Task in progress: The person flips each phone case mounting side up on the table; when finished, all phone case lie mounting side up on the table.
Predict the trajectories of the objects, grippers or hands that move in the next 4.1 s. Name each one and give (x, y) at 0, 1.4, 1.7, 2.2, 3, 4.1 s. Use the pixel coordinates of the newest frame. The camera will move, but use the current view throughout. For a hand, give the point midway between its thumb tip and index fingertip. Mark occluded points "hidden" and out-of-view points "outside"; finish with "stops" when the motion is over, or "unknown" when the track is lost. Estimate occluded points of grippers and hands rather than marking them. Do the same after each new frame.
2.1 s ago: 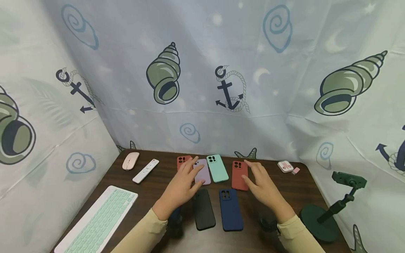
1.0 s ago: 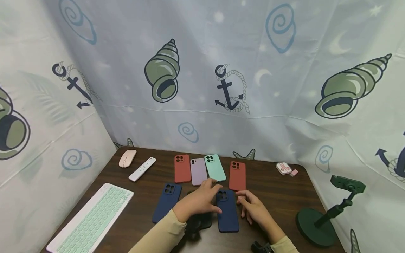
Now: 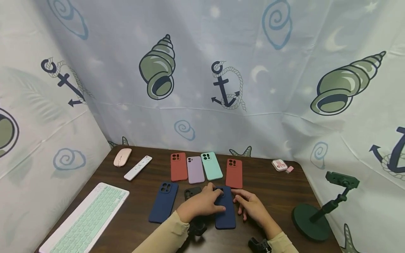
navy blue phone case: (225, 208) (224, 204) (221, 206) (224, 207) (232, 205) (233, 200)
left hand: (220, 201) (225, 194) (222, 195) (216, 198) (220, 202) (189, 186)
right hand: (228, 193) (227, 193) (226, 196) (227, 197) (232, 191) (199, 192)

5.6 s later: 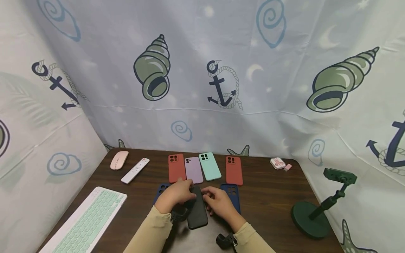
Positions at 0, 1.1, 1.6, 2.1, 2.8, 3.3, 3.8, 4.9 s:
black phone case: (197, 208) (198, 203) (199, 202) (199, 204) (200, 204) (201, 202) (202, 202) (207, 203)
left hand: (190, 192) (196, 186) (197, 184) (197, 185) (197, 184) (194, 185) (192, 189) (178, 181)

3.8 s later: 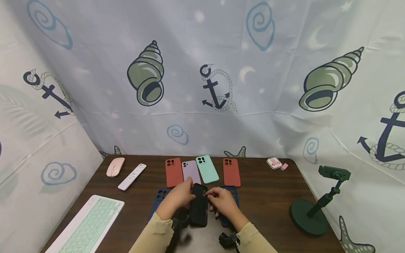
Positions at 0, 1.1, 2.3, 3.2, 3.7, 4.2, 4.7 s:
navy blue phone case: (158, 198) (158, 198) (160, 213) (163, 209) stops
left hand: (190, 192) (175, 185) (155, 196) (158, 194) (164, 191) stops
right hand: (201, 195) (189, 194) (169, 204) stops

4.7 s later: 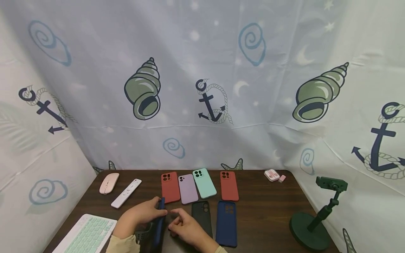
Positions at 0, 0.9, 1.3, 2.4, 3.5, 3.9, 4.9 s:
navy blue phone case: (159, 224) (160, 226) (159, 226) (163, 235) stops
left hand: (160, 206) (155, 206) (153, 207) (157, 201) (147, 182) (149, 183) (155, 186)
right hand: (164, 218) (162, 225) (163, 223) (166, 216) (171, 184) stops

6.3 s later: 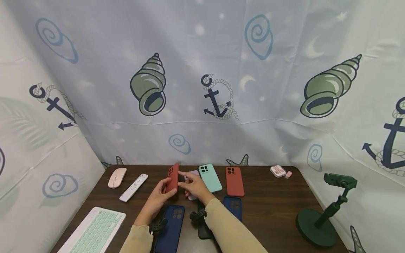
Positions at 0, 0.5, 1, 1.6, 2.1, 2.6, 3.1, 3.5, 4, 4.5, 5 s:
left hand: (169, 183) (168, 182) (167, 182) (161, 180) (158, 188) (158, 186) (169, 178) (178, 180) (181, 182) stops
right hand: (174, 178) (175, 178) (173, 183) (172, 184) (174, 184) (179, 176) (194, 177) (199, 181) (195, 186) stops

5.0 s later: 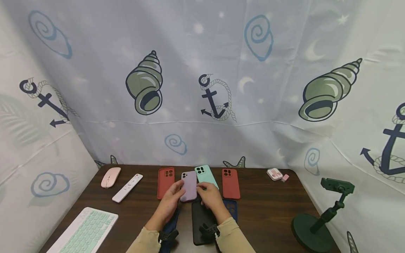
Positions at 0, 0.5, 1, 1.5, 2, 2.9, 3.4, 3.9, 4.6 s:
left hand: (179, 184) (182, 186) (183, 186) (179, 185) (173, 188) (174, 193) (175, 186) (193, 179) (200, 182)
right hand: (191, 186) (188, 185) (185, 185) (187, 190) (185, 191) (185, 191) (187, 186) (204, 181) (210, 180)

